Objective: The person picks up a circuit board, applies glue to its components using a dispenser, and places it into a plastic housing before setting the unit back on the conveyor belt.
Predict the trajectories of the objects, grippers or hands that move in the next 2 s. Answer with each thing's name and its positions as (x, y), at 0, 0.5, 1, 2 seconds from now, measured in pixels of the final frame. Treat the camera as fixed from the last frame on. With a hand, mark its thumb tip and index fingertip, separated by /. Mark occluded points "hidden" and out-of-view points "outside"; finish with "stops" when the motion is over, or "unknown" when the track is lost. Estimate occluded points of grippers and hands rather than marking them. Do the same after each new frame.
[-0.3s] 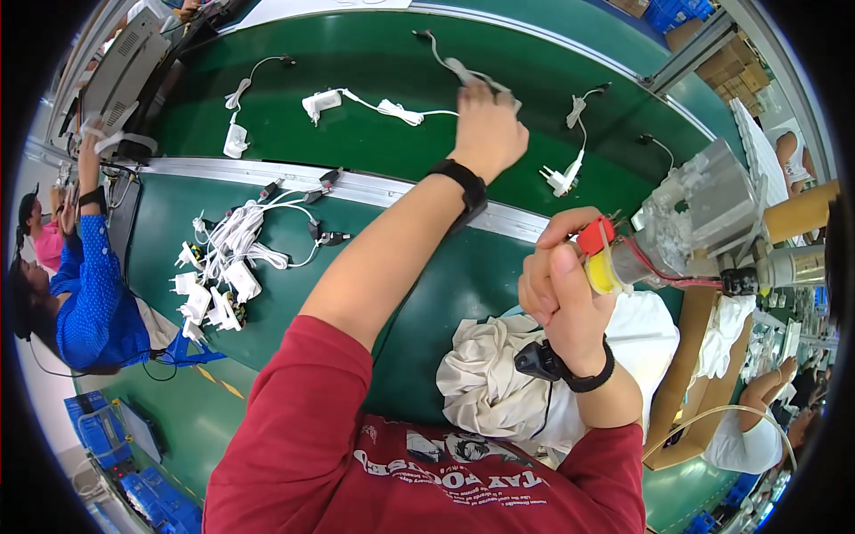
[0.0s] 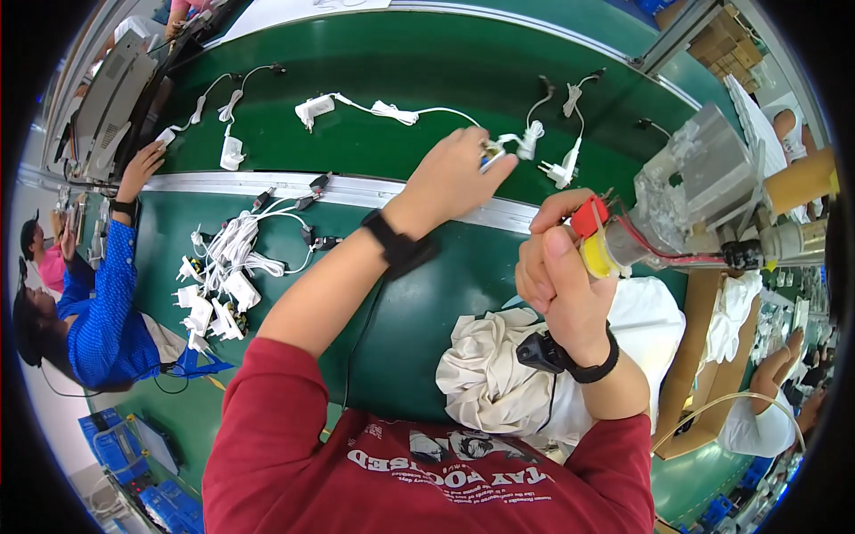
open white charger with circuit board and cable: (490, 155) (499, 284) (492, 278) (478, 269)
motorized glue dispenser with blue nozzle: (612, 246) (613, 198) (581, 198) (555, 222)
left hand: (499, 164)/(487, 148) (505, 289)/(518, 263) (499, 288)/(515, 256) (482, 271)/(498, 245)
right hand: (558, 225)/(545, 221) (574, 172)/(558, 176) (554, 173)/(545, 184) (535, 201)/(525, 205)

